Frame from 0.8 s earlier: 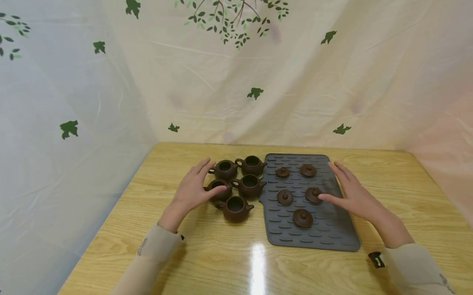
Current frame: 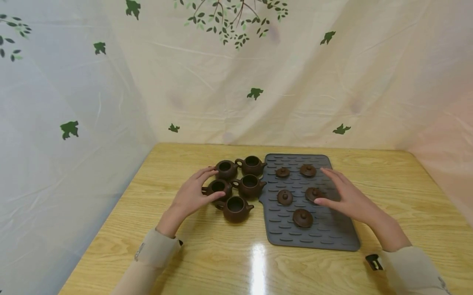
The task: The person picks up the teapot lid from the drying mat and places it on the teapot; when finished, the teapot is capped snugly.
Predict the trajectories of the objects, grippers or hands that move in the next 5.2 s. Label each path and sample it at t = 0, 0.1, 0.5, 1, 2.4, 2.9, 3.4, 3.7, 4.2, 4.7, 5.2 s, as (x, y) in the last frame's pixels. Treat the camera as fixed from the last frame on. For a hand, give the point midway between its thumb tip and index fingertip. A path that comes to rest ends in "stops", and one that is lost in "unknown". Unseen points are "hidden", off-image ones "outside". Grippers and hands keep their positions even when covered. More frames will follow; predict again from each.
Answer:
brown clay teapot lid: (302, 218) (302, 218) (302, 218) (302, 218) (301, 217) (295, 216) (278, 209) (267, 204) (248, 199) (238, 200) (236, 203)
left hand: (222, 182) (222, 183) (224, 189) (226, 195) (227, 204) stops
right hand: (319, 183) (318, 185) (313, 189) (311, 196) (303, 215) (295, 212) (278, 206) (267, 202) (248, 196) (238, 197) (235, 200)

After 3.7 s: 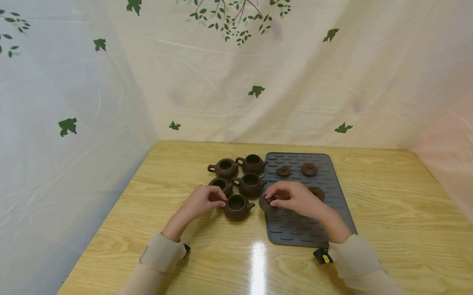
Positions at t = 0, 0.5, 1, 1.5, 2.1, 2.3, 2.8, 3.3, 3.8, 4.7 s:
brown clay teapot lid: (268, 203) (249, 197) (238, 199) (237, 201) stops
right hand: (268, 201) (249, 195) (238, 196) (235, 199) (236, 199) (236, 199) (243, 196) (254, 194) (269, 191) (285, 191)

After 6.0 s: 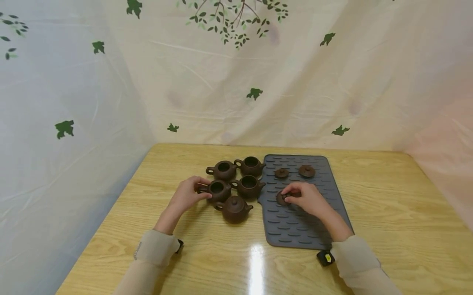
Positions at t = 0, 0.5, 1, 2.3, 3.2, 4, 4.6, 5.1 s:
brown clay teapot lid: (283, 197) (281, 194) (272, 186) (224, 179) (216, 185) stops
left hand: (212, 189) (211, 189) (211, 189) (211, 187) (211, 187) (211, 187) (211, 183) (221, 177)
right hand: (284, 196) (281, 191) (272, 184) (225, 179) (216, 183) (217, 184) (222, 184) (238, 180)

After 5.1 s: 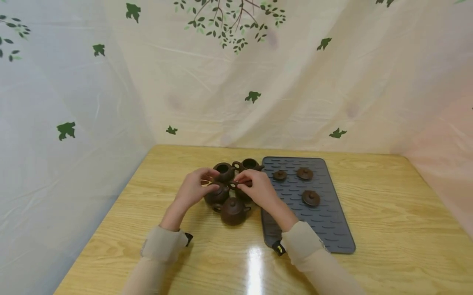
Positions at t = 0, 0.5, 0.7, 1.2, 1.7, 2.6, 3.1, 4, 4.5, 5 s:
brown clay teapot lid: (310, 198) (310, 198) (310, 198) (310, 198) (310, 198) (310, 198) (304, 196) (278, 183) (255, 181) (245, 183)
left hand: (220, 180) (232, 180) (236, 180) (242, 182) stops
right hand: (237, 183) (255, 181) (266, 181) (289, 182) (306, 187) (311, 195) (305, 192) (278, 181) (257, 179) (247, 180)

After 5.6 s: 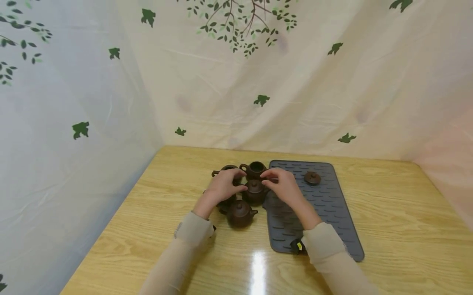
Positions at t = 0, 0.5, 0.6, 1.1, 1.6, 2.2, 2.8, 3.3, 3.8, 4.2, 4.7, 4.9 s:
small brown clay teapot lid: (287, 178) (287, 178) (287, 178) (287, 179) (286, 179) (282, 174) (269, 166) (253, 163) (236, 166) (229, 169) stops
left hand: (247, 181) (234, 169) (233, 169) (231, 171) stops
right hand: (261, 179) (281, 173) (283, 171) (286, 174) (287, 176) (282, 171) (269, 163) (254, 161) (236, 164) (229, 166) stops

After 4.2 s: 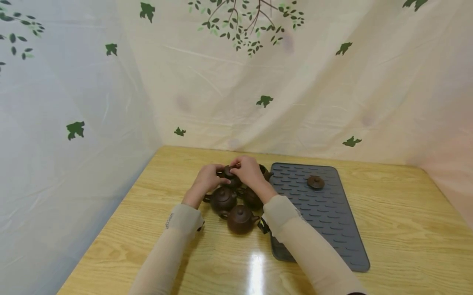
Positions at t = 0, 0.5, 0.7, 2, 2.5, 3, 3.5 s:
brown clay teapot lid: (316, 182) (316, 182) (316, 182) (316, 182) (316, 182) (304, 175) (275, 168)
left hand: (231, 174) (230, 174) (230, 174) (253, 170) stops
right hand: (230, 169) (230, 171) (233, 169) (313, 170) (318, 179) (306, 172) (278, 165)

